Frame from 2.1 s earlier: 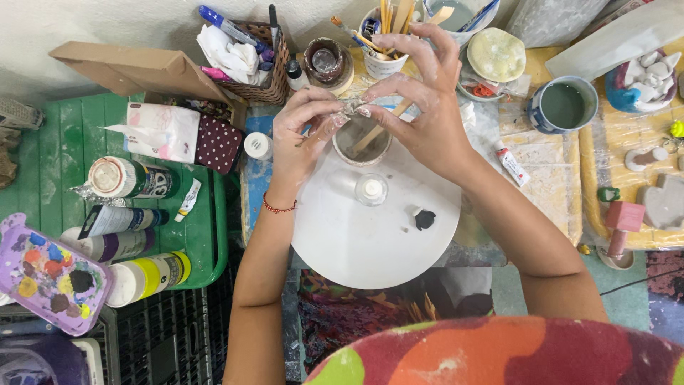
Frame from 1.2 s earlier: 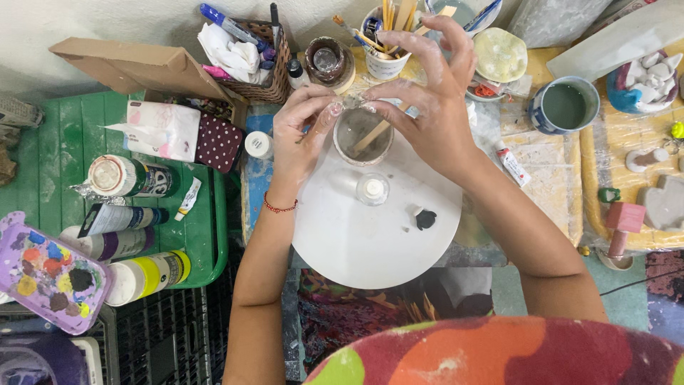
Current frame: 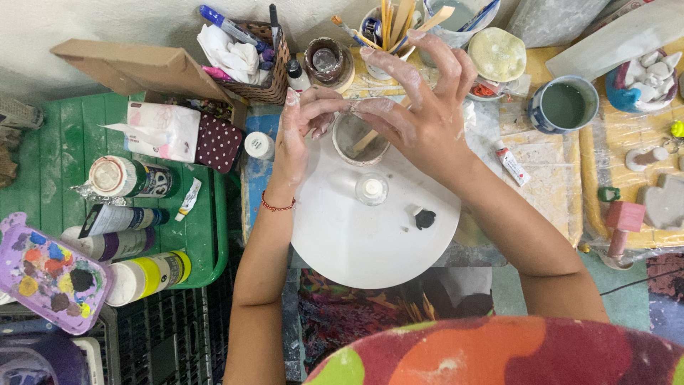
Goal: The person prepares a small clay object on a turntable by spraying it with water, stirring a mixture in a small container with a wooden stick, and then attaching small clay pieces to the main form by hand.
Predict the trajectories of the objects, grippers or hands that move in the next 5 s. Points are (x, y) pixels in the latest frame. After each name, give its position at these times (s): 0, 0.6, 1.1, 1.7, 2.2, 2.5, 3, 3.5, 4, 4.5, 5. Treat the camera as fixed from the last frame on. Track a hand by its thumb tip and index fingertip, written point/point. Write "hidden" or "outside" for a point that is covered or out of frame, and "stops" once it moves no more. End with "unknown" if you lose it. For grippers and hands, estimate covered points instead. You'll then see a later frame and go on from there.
left hand: (286, 95)/(347, 108) (345, 120)/(346, 112) (346, 120)/(348, 114) (347, 128)/(351, 115) (346, 125)/(345, 114) (343, 117)/(347, 112) (343, 119)/(347, 112) (346, 119)/(346, 115) stops
right hand: (367, 123)/(366, 109) (368, 134)/(362, 114) (372, 130)/(362, 107) (366, 124)/(365, 110) (364, 124)/(363, 111) (367, 122)/(364, 105) (370, 128)/(367, 110) (363, 133)/(357, 111) (355, 141)/(361, 118) (357, 137)/(365, 115) (369, 118)/(375, 106)

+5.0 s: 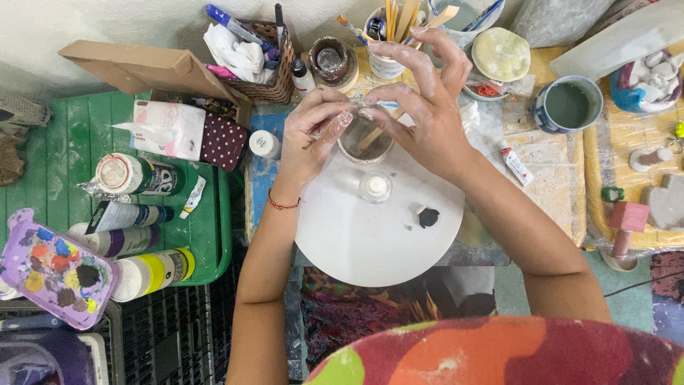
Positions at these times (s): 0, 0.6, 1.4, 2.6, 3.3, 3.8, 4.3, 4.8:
small gray clay piece: (356, 109) (353, 116) (336, 106) (355, 119) (359, 126) stops
left hand: (351, 120)/(354, 108) (350, 128)/(345, 109) (342, 120)/(330, 102) (353, 132)/(350, 117) (354, 133)/(358, 117) (357, 137)/(356, 118) (357, 142)/(354, 118) (351, 131)/(354, 122)
right hand: (371, 116)/(378, 104) (367, 130)/(370, 107) (386, 127)/(339, 113) (367, 132)/(365, 114) (371, 131)/(369, 121) (374, 133)/(359, 113) (377, 133)/(368, 115) (368, 137)/(372, 124)

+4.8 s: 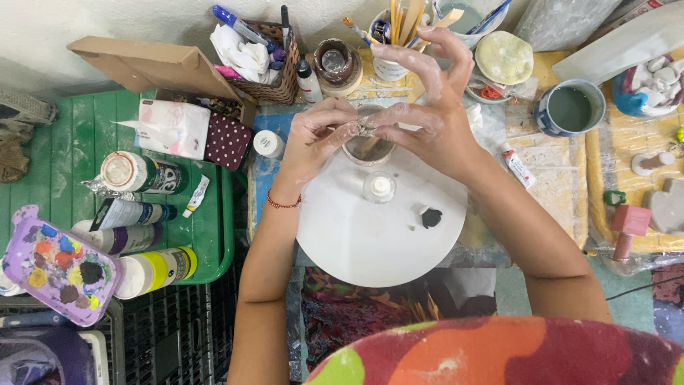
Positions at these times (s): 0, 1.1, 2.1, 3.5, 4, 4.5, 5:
small gray clay piece: (364, 127) (365, 124) (363, 130) (364, 133) (351, 116) (357, 118) (360, 118)
left hand: (356, 132)/(359, 123) (360, 131)/(362, 120) (357, 133)/(358, 125) (355, 128)/(363, 121) (352, 124)/(356, 112) (356, 126)/(355, 119) (360, 125)/(342, 97)
right hand: (373, 138)/(377, 126) (376, 135)/(375, 101) (370, 144)/(372, 119) (366, 141)/(379, 115) (363, 142)/(359, 113) (382, 126)/(369, 105) (372, 133)/(367, 112)

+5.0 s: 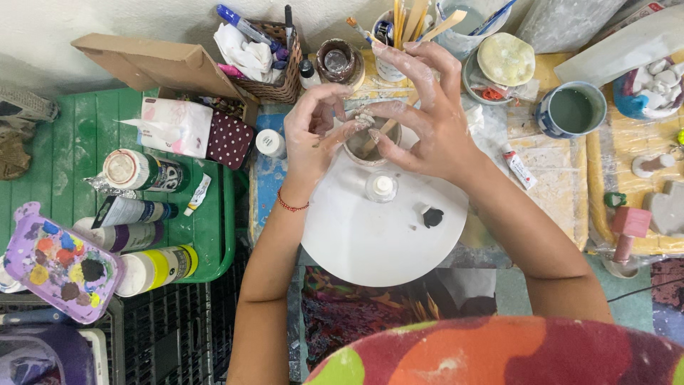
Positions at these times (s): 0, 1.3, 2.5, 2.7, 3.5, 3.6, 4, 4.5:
small gray clay piece: (363, 118) (365, 115) (365, 122) (362, 123) (370, 130) (369, 129) (367, 118) (350, 114)
left hand: (364, 125)/(346, 96) (360, 126)/(356, 111) (363, 130)/(355, 102) (361, 129)/(350, 97) (369, 136)/(362, 106) (365, 135)/(358, 104) (360, 131)/(354, 110) (351, 127)/(343, 108)
right hand: (375, 133)/(371, 112) (404, 119)/(380, 110) (399, 134)/(372, 118) (404, 125)/(378, 114) (412, 121)/(395, 118) (409, 125)/(386, 122) (410, 130)/(374, 121) (405, 144)/(362, 121)

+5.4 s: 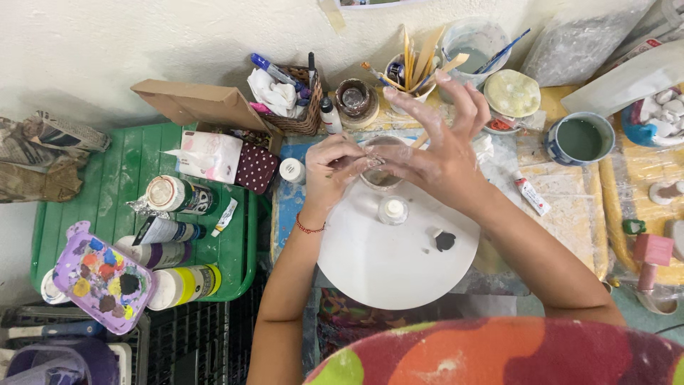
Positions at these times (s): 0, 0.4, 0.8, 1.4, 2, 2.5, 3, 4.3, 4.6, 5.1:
left hand: (373, 163)/(364, 156) (376, 173)/(370, 157) (376, 174)/(376, 156) (373, 164)/(369, 148) (369, 157)/(367, 151) (370, 163)/(379, 155) (373, 166)/(381, 155) (371, 162)/(369, 154) (375, 171)/(371, 159) (375, 172)/(382, 148)
right hand: (377, 170)/(373, 152) (386, 178)/(372, 157) (390, 178)/(382, 169) (385, 163)/(371, 144) (383, 165)/(370, 143) (391, 167)/(392, 152) (384, 177)/(386, 156) (399, 154)/(372, 152) (392, 168)/(374, 153) (396, 172)/(390, 154)

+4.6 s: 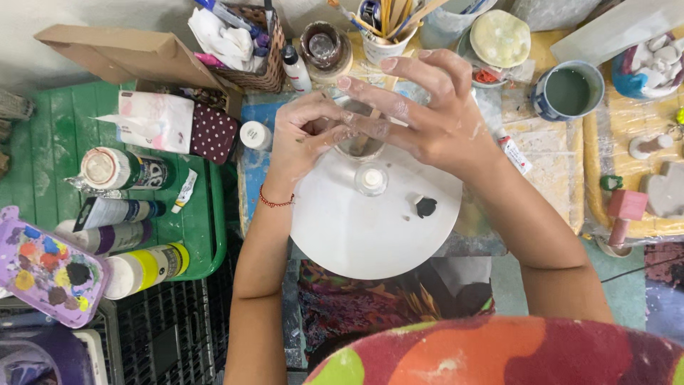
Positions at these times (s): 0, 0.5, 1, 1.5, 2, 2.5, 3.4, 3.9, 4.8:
small gray clay piece: (352, 124) (359, 124) (354, 126) (377, 170) (399, 210) (419, 248) (417, 244) (413, 247) (404, 253)
left hand: (354, 133)/(349, 119) (353, 134)/(360, 105) (358, 133)/(351, 119) (346, 139)/(350, 109) (374, 311)/(354, 289) (410, 261)/(409, 246) (408, 250)/(403, 237) (403, 251)/(400, 236) (401, 255)/(398, 243)
right hand: (372, 128)/(352, 112) (377, 134)/(370, 112) (374, 131)/(357, 116) (380, 112)/(380, 101) (444, 217)/(461, 208) (423, 253)/(428, 244) (416, 246)/(422, 238) (409, 257)/(420, 237) (431, 172)/(426, 158)

